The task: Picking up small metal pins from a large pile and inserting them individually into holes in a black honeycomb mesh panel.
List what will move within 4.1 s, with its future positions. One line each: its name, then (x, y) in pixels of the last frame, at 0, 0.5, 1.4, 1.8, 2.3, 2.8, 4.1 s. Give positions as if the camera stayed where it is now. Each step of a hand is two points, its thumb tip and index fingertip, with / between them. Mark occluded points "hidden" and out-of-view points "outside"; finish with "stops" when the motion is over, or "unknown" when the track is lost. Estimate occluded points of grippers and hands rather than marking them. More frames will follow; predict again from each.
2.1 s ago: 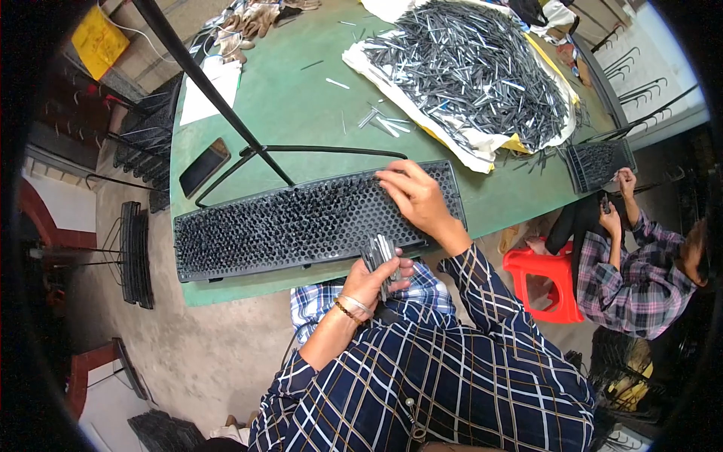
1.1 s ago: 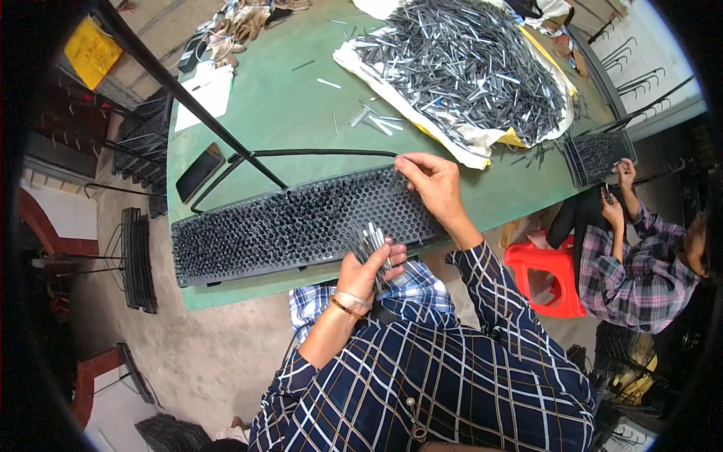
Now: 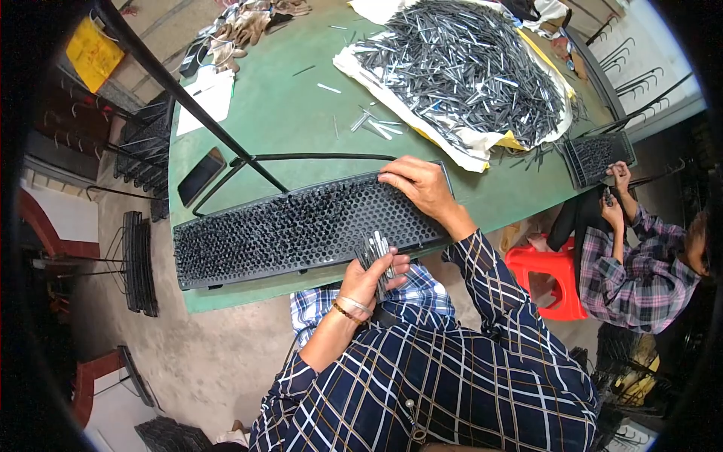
left hand: (390, 254)/(396, 251) (390, 255)/(395, 251) (393, 256)/(401, 253) (396, 251)/(402, 243) (391, 248)/(397, 245) (396, 251)/(402, 249) (402, 251)/(411, 246)
right hand: (387, 178)/(387, 172) (385, 186)/(384, 176) (393, 194)/(393, 187) (392, 235)/(392, 233) (414, 179)/(410, 175) (407, 168)/(406, 161) (397, 234)/(396, 232)

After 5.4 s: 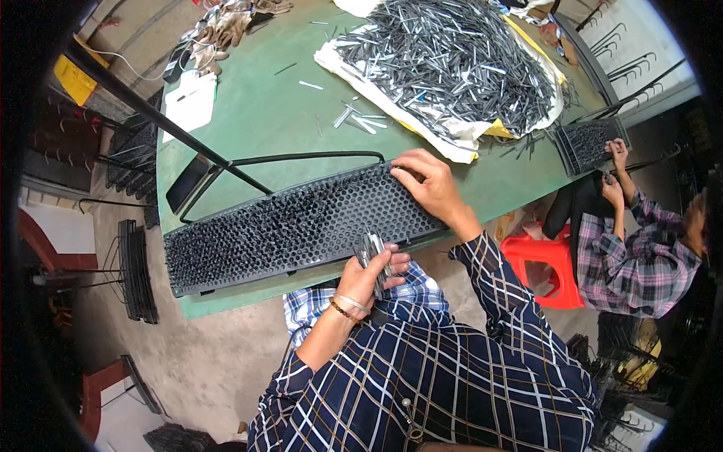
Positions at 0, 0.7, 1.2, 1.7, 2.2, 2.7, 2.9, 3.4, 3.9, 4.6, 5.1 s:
right hand: (399, 173)/(398, 165) (403, 169)/(404, 163) (402, 170)/(404, 162) (397, 177)/(397, 167) (395, 191)/(396, 178) (397, 222)/(393, 220) (418, 169)/(415, 161) (407, 173)/(407, 162) (394, 233)/(394, 232) (402, 221)/(398, 219) (426, 156)/(424, 151)

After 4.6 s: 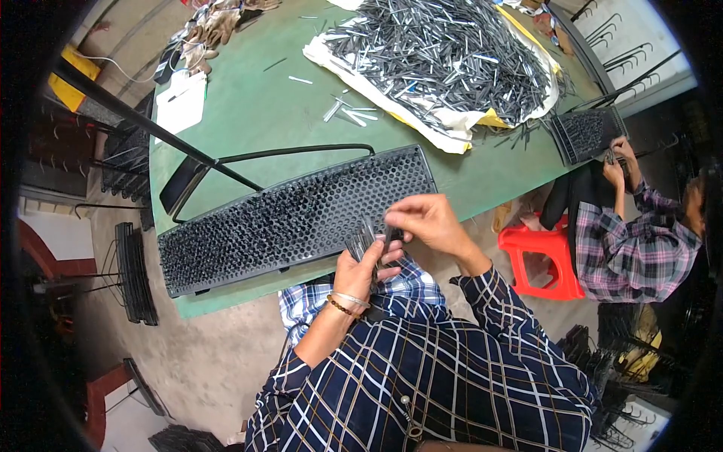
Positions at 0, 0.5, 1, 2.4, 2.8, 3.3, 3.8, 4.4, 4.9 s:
bundle of thin metal pins: (363, 243) (369, 244) (370, 246) (370, 246) (371, 245) (372, 248) stops
left hand: (382, 242)/(389, 237) (385, 246)/(393, 246) (387, 246)/(395, 248) (389, 244)/(399, 240) (387, 242)/(396, 240) (390, 246)/(397, 244) stops
right hand: (393, 214)/(389, 212) (417, 147)/(415, 142) (416, 150)/(413, 145) (390, 225)/(387, 224) (433, 160)/(430, 155) (426, 149)/(429, 144) (418, 163)/(419, 152) (425, 157)/(424, 143) (429, 157)/(424, 144)

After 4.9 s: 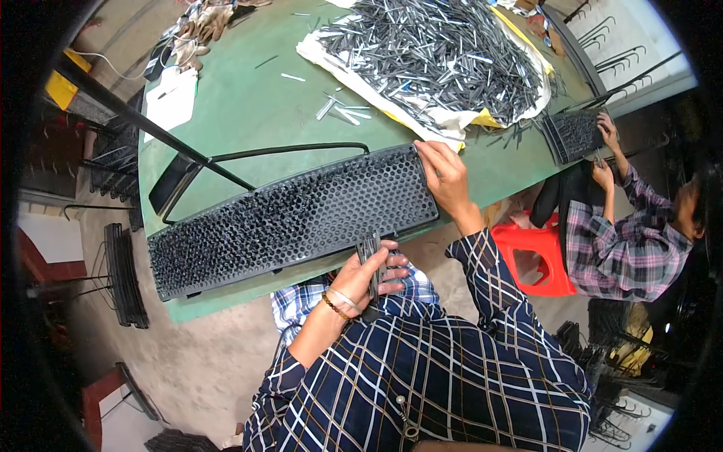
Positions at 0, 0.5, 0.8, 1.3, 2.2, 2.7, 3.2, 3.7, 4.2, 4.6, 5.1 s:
bundle of thin metal pins: (371, 251) (365, 248) (349, 250) (341, 241) (355, 254) (354, 252) (341, 246) stops
left hand: (386, 250)/(395, 246) (383, 251)/(392, 241) (367, 248)/(380, 243) (353, 240)/(365, 237) (369, 254)/(378, 249) (367, 252)/(376, 245) (357, 243)/(366, 235) (359, 246)/(367, 240) unknown
right hand: (423, 156)/(419, 144) (405, 181)/(402, 168) (355, 228)/(353, 225) (362, 197)/(357, 195) (330, 179)/(329, 171) (339, 185)/(340, 176) (352, 228)/(352, 227) (350, 168)/(348, 165) (344, 173)/(341, 167) stops

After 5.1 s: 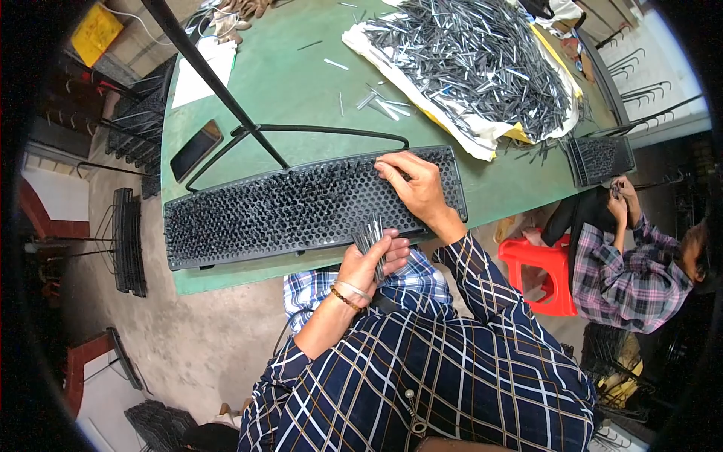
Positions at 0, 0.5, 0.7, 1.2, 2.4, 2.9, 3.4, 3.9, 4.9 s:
bundle of thin metal pins: (372, 239) (374, 240) (376, 240) (373, 238) (376, 242) (380, 244) (384, 247) (384, 246) (390, 239)
right hand: (385, 167)/(382, 161) (378, 173)/(378, 165) (381, 170)/(380, 160) (384, 212)/(385, 209) (401, 158)/(399, 152) (400, 161)/(397, 154) (398, 167)/(397, 155) (394, 170)/(392, 154) (404, 220)/(400, 221)

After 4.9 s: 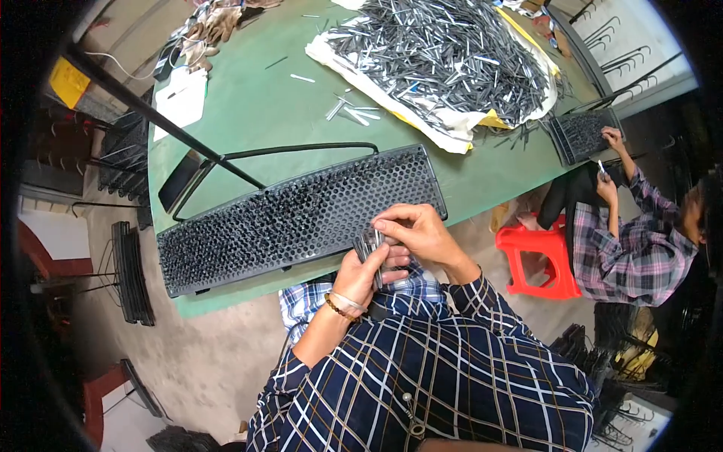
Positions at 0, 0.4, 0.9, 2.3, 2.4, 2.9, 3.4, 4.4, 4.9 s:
right hand: (381, 225)/(378, 226) (397, 185)/(389, 183) (382, 160)/(380, 151) (388, 160)/(388, 152) (385, 163)/(386, 155) (376, 221)/(374, 217) (396, 157)/(395, 150) (392, 170)/(393, 157) (399, 186)/(396, 182)

